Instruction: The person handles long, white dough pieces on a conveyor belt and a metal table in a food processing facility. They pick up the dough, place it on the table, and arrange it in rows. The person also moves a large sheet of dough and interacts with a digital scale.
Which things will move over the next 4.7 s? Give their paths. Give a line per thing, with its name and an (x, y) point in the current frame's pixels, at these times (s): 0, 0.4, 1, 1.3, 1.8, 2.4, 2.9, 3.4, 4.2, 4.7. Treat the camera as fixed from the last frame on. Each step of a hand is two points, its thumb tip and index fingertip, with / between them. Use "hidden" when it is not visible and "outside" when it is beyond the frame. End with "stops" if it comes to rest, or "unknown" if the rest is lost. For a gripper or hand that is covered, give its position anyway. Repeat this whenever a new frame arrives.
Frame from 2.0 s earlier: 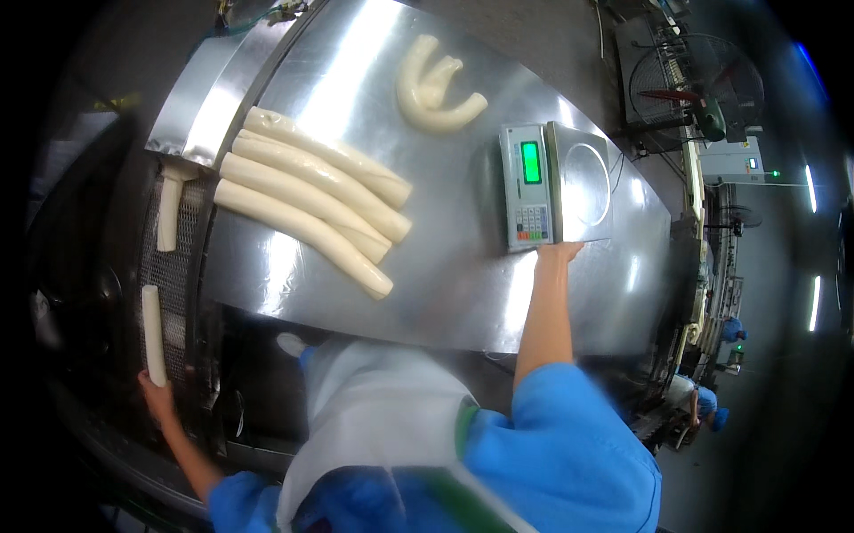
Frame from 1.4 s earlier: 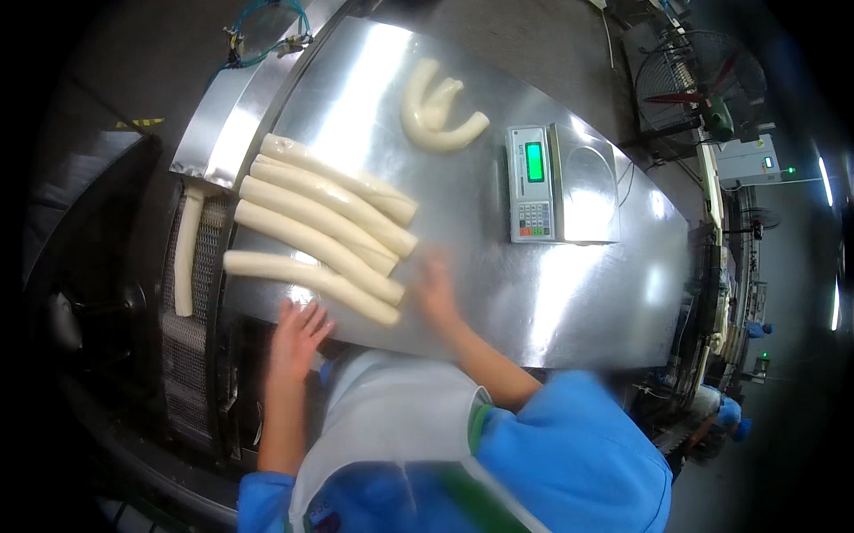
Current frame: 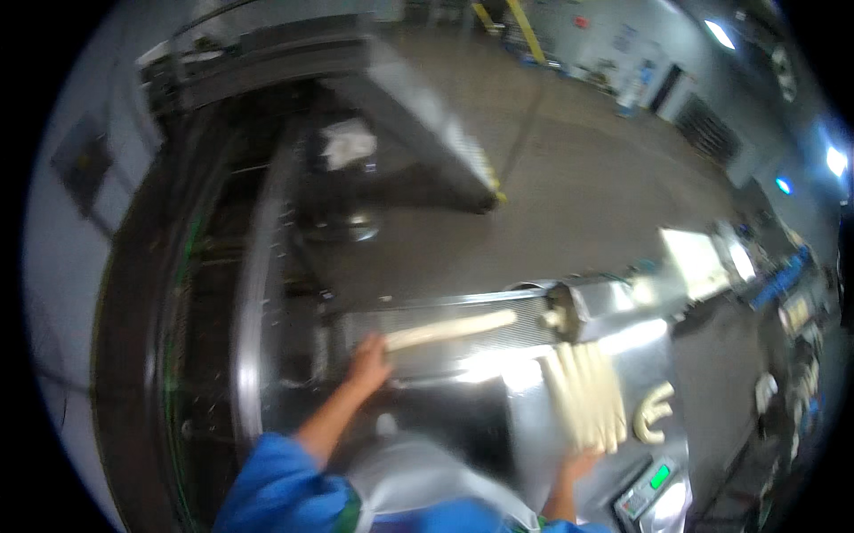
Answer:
long white dough log: (451, 328) (439, 331) (535, 397) (538, 386) (559, 417) (569, 416) (566, 402) stops
long white dough log: hidden (560, 332) (560, 332) (560, 332) (560, 332) (560, 332) (475, 338) (571, 392) (553, 407) (556, 405)
left hand: (390, 366)/(385, 339) (369, 350)/(371, 331) (516, 392)/(530, 403) (479, 336)/(505, 354) (431, 358)/(445, 366) (398, 363)/(395, 351) (359, 341)/(364, 317) (456, 385)/(460, 382) (428, 351)/(439, 355) (396, 347)/(404, 349)
right hand: (565, 448)/(598, 443) (525, 429)/(539, 417) (500, 394)/(525, 371) (549, 425)/(558, 406) (528, 388)/(547, 368) (551, 381)/(563, 363) (554, 408)/(573, 392) (495, 396)/(529, 368) (538, 416)/(554, 396) (539, 385)/(561, 371)

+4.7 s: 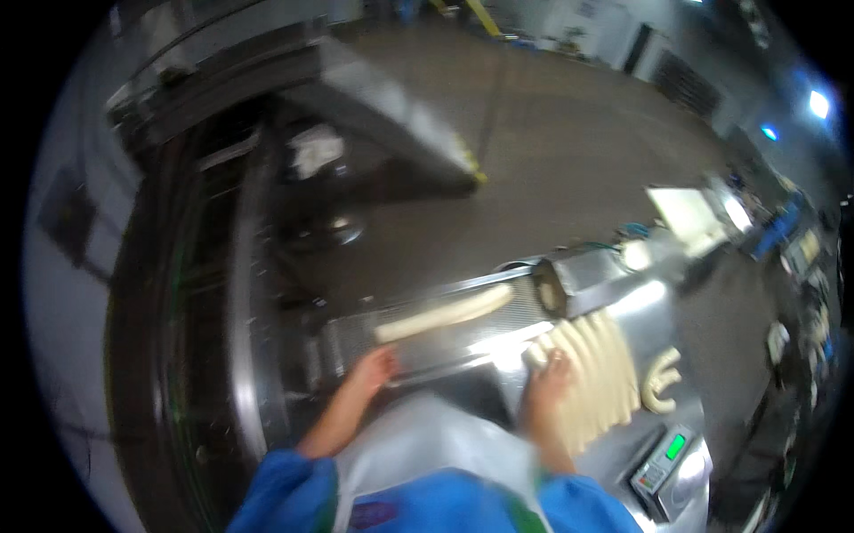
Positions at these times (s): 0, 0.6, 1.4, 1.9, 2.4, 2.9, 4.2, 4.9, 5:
long white dough log: (552, 386) (573, 395) (555, 397) (555, 397) (555, 397) (555, 397) hidden hidden hidden
long white dough log: (444, 314) (426, 323) (490, 382) (542, 401) (540, 401) (539, 394) (343, 343) (181, 350) (181, 350)
long white dough log: hidden (593, 321) (593, 321) (593, 321) (593, 321) (482, 327) (257, 409) (146, 413) (144, 414)
left hand: (384, 347)/(393, 348) (352, 353)/(347, 326) (441, 390)/(456, 386) (448, 328)/(479, 358) (407, 357)/(418, 369) (413, 334)/(413, 307) (341, 355)/(353, 338) (226, 389)/(216, 385) (228, 391)/(218, 387)
right hand: (537, 367)/(557, 350) (543, 371)/(562, 355) (472, 379)/(499, 344) (535, 419)/(549, 399) (542, 429)/(556, 413) (559, 420)/(572, 400) (388, 310)/(391, 302) (373, 334)/(367, 326) (381, 340)/(375, 333)

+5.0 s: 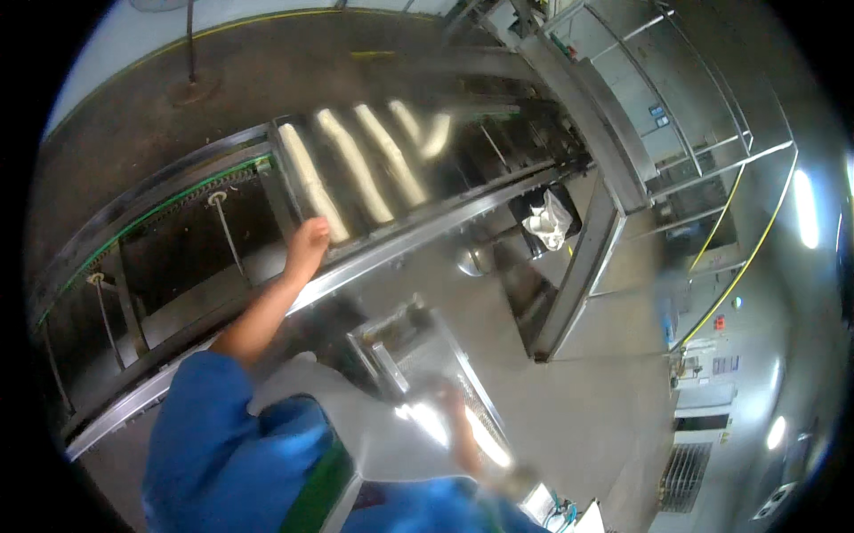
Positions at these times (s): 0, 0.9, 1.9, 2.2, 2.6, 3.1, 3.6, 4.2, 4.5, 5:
long white dough log: (312, 181) (162, 270) (162, 270) (162, 270) (162, 270) (162, 270) hidden hidden hidden hidden
long white dough log: (484, 437) (514, 254) (341, 188) (341, 188) (341, 188) (341, 188) hidden hidden hidden hidden
long white dough log: hidden hidden (493, 447) (485, 440) (476, 426) (473, 422) (451, 516) (472, 531) stops
long white dough log: hidden hidden hidden hidden hidden (521, 472) (521, 472) (521, 472) (521, 472) (505, 455)
left hand: (325, 235)/(325, 220) (333, 283)/(338, 263) (307, 184)/(306, 170) (268, 264)/(281, 238) (239, 244)/(231, 225) (345, 295)/(352, 279) (406, 395)/(415, 392) (415, 405)/(424, 403) (396, 390)/(405, 385) (372, 390)/(383, 385)
right hand: (436, 383)/(438, 372) (585, 273)/(580, 262) (457, 421)/(451, 413) (452, 423)/(467, 412) (443, 402)/(454, 384) (444, 415)/(458, 409) outside (437, 521)/(432, 511) (452, 440)/(464, 435) (433, 406)/(443, 401)

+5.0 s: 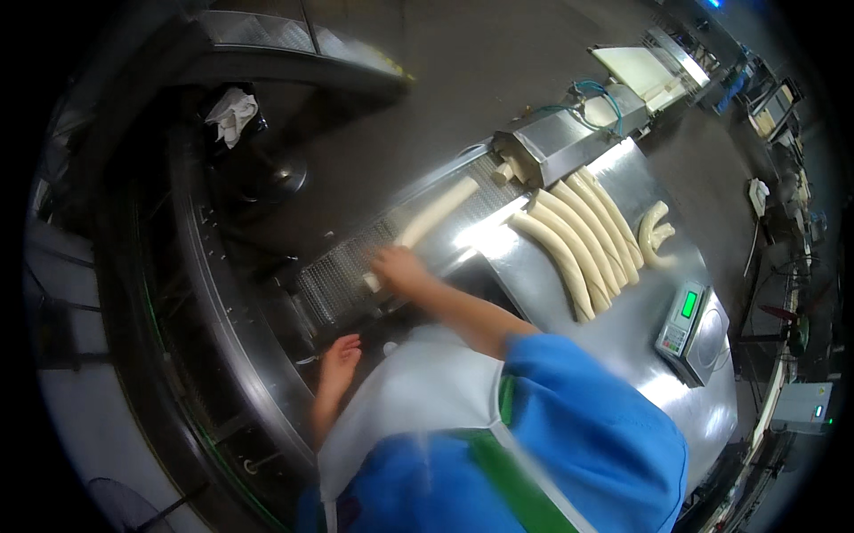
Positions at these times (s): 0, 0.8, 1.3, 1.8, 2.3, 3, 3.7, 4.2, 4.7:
long white dough log: (424, 224) (546, 270) (555, 267) stops
long white dough log: (503, 173) (503, 173) (503, 173) (503, 173) (460, 206) (418, 235) (543, 278) (537, 284) (537, 284)
long white dough log: (588, 236) (588, 236) (588, 236) (587, 235) (589, 257) (589, 246) stops
left hand: (358, 353)/(356, 338) (380, 327)/(382, 314) (383, 325)/(386, 311) (386, 316)/(388, 302) (379, 260)/(369, 241) (388, 253)/(385, 253) (518, 262)/(495, 250) (508, 262)/(488, 250) (424, 245)/(411, 231)
right hand: (386, 276)/(380, 265) (590, 318)/(598, 320) (528, 251)/(548, 219) (562, 225)/(574, 210) (575, 249)/(586, 244) (549, 236)/(560, 221) (549, 322)/(562, 290) (627, 269)/(648, 264) (658, 247)/(665, 257)

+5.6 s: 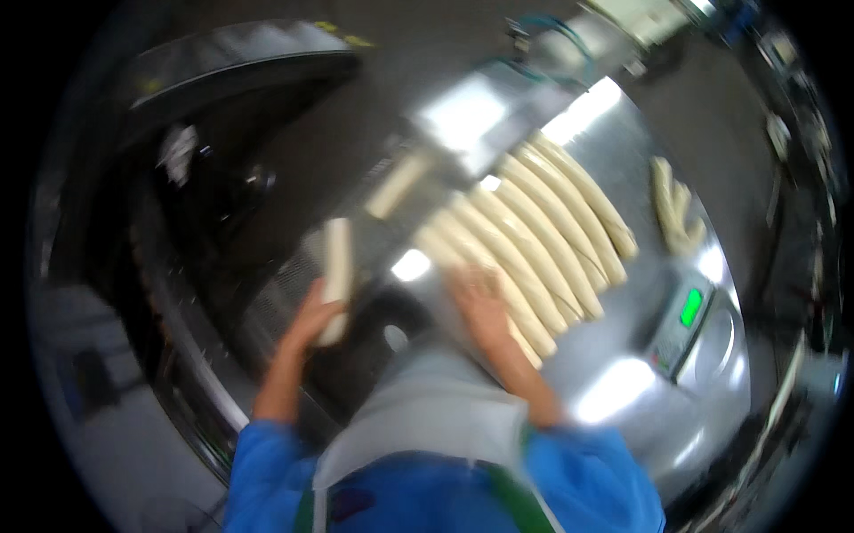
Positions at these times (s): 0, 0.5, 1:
long white dough log: (336, 280) (473, 314) (473, 303)
left hand: (344, 301)/(329, 274) (477, 309)/(482, 286) (472, 305)/(476, 289)
right hand: (471, 300)/(455, 286) (504, 299)/(507, 270) (544, 310)/(562, 285)

